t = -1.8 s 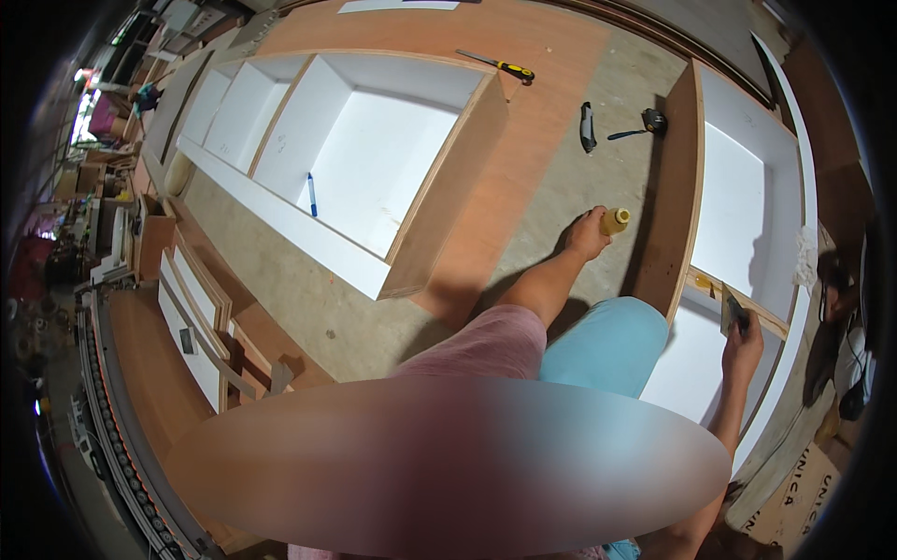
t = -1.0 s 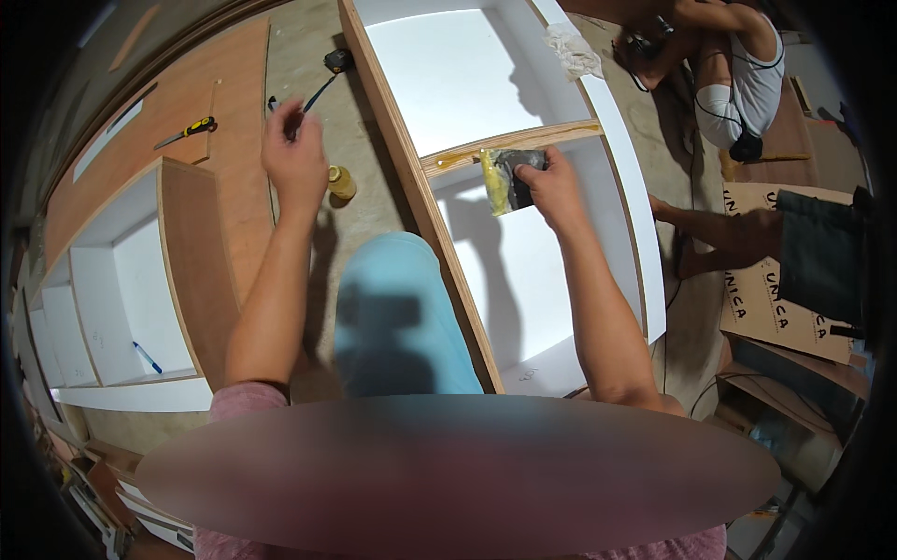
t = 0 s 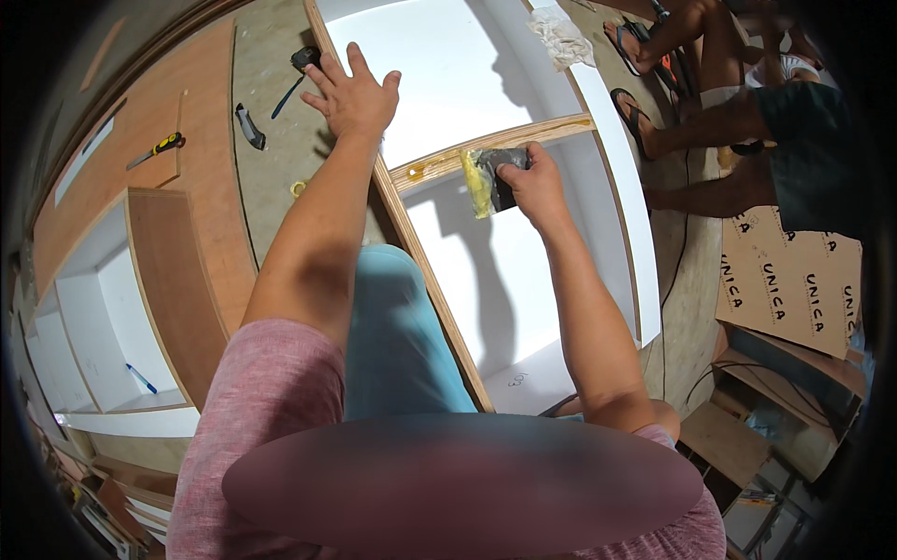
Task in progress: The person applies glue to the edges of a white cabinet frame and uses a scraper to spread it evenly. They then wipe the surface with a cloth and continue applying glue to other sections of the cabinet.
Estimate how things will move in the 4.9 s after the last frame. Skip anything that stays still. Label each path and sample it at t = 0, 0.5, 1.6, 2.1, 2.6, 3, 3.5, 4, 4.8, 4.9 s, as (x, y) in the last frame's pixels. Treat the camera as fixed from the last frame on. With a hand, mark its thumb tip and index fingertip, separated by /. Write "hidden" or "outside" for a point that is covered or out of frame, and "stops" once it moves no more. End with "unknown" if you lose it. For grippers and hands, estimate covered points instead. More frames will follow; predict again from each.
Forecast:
glue-stained scraper with black grip: (493, 179) (539, 159) (579, 150) (607, 136) (607, 131) (594, 123) (587, 124) (572, 124) stops
left hand: (392, 73)/(349, 45) (387, 78)/(346, 50) (386, 80)/(349, 54) (383, 81)/(346, 55) (385, 82)/(349, 57) (386, 83)/(351, 59) (385, 86)/(353, 65) (383, 87)/(352, 69) unknown
right hand: (502, 167)/(506, 153) (550, 149)/(552, 141) (591, 140)/(595, 137) (619, 133)/(624, 120) (619, 124)/(623, 109) (604, 131)/(602, 118) (590, 142)/(591, 133) (578, 138)/(582, 132) stops

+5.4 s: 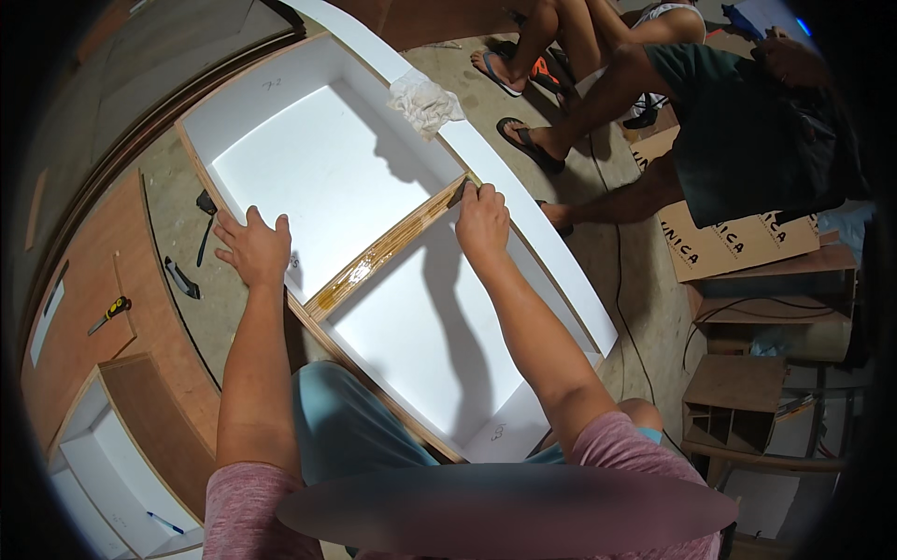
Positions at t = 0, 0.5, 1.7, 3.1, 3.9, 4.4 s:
glue-stained scraper with black grip: (461, 192) (460, 191) (451, 197) (465, 182) (442, 195) (378, 222)
right hand: (470, 204)/(472, 190) (469, 202)/(471, 193) (467, 212)/(461, 191) (483, 202)/(471, 184) (455, 206)/(450, 189) (398, 241)/(389, 220)

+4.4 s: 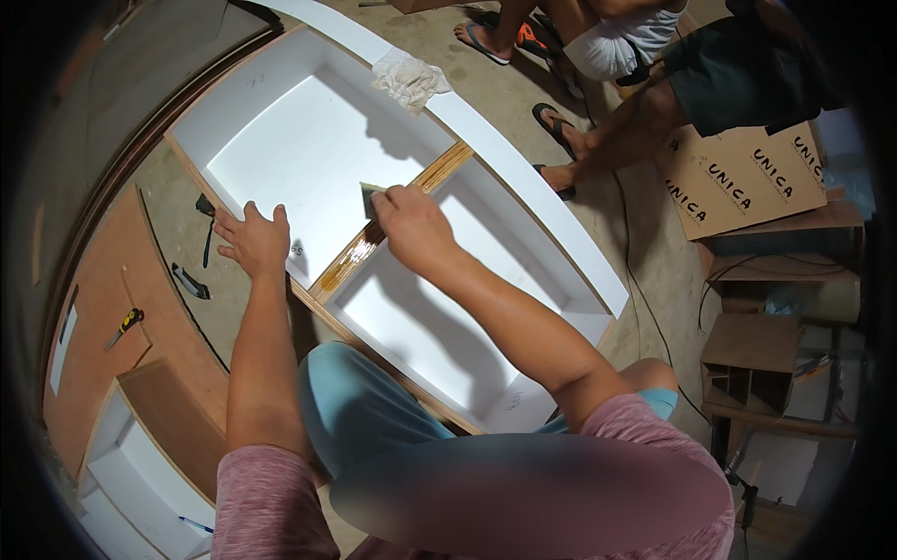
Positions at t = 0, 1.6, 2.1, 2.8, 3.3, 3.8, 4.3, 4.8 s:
glue-stained scraper with black grip: (374, 200) (480, 207) (500, 172) (498, 154) (495, 160) (480, 173) (467, 189) (404, 231)
right hand: (396, 216)/(384, 197) (491, 215)/(492, 197) (505, 179)/(509, 166) (504, 161)/(507, 149) (500, 166)/(503, 155) (485, 179)/(489, 167) (473, 196)/(477, 183) (421, 250)/(419, 227)

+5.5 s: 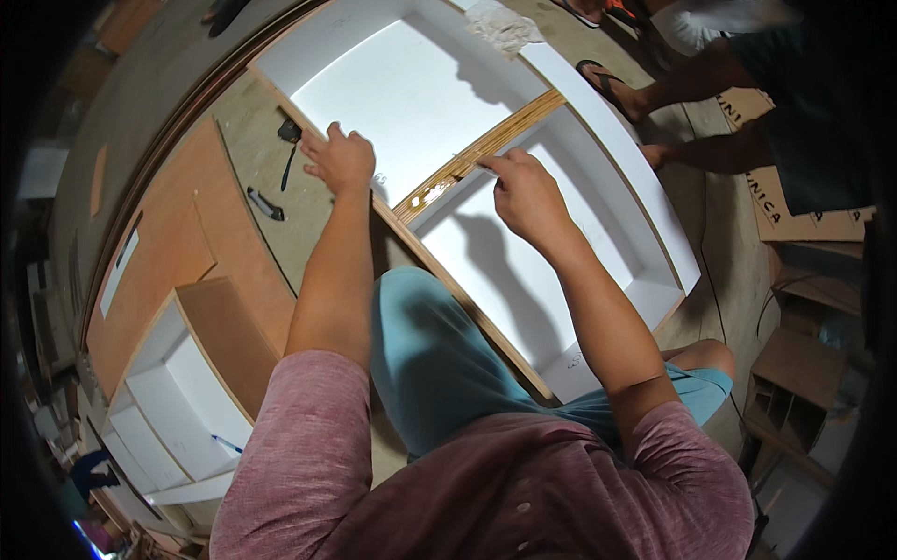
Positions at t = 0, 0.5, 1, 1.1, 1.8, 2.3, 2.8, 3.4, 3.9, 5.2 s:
glue-stained scraper with black grip: (479, 162) (467, 202) (428, 203) (434, 202) (443, 190) (445, 183) (449, 180) (461, 169) (481, 154) (498, 146)
right hand: (507, 181)/(484, 160) (480, 185)/(480, 172) (461, 207)/(447, 204) (465, 211)/(444, 208) (464, 218)/(441, 205) (459, 210)/(437, 194) (465, 209)/(443, 193) (478, 196)/(455, 180) (495, 182)/(473, 166) (515, 168)/(489, 155)

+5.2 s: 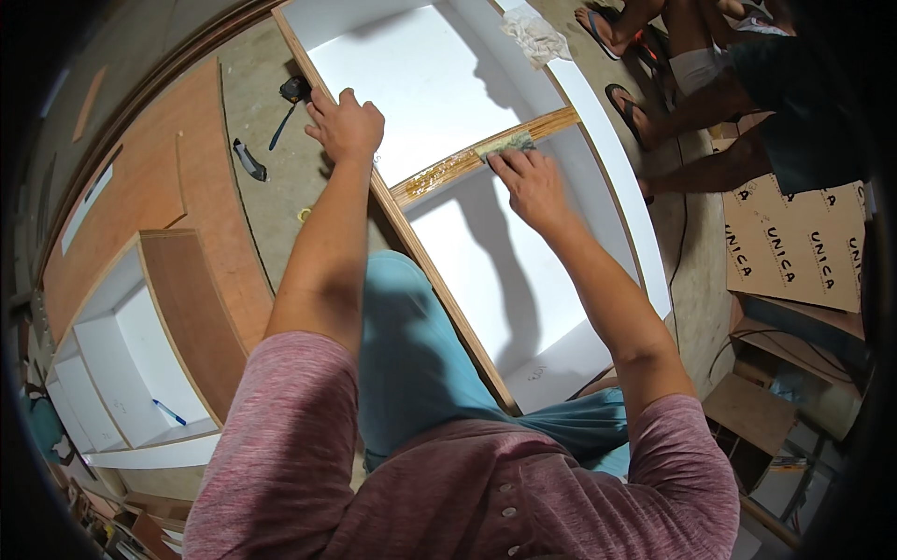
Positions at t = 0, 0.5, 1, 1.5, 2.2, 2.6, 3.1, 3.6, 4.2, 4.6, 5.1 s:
glue-stained scraper with black grip: (505, 148) (487, 155) (471, 165) (464, 161) (448, 167) (437, 176) (429, 180) (421, 182) (419, 179) (418, 183) (425, 191)
right hand: (516, 173)/(493, 156) (491, 187)/(475, 163) (478, 198)/(460, 175) (468, 192)/(453, 169) (455, 201)/(438, 176) (442, 212)/(425, 188) (436, 216)/(417, 193) (426, 221)/(406, 196) (421, 219)/(402, 194) (420, 223)/(402, 199) (437, 229)/(412, 210)

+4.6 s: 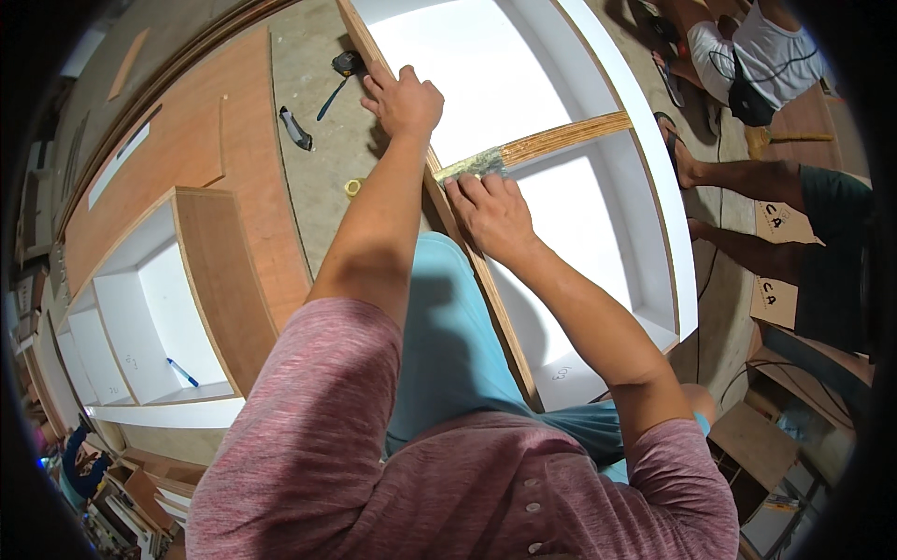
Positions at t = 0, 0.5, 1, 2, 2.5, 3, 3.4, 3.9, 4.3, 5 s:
glue-stained scraper with black grip: (471, 168) (477, 176) (479, 172) (475, 166) (476, 176) (480, 179) (474, 173) (496, 157) (520, 177) (555, 166)
right hand: (468, 207)/(453, 181) (485, 215)/(462, 194) (492, 209)/(469, 188) (492, 197)/(468, 186) (488, 211)/(460, 196) (492, 216)/(466, 199) (472, 212)/(455, 189) (493, 191)/(475, 167) (529, 209)/(502, 187) (570, 196)/(544, 173)

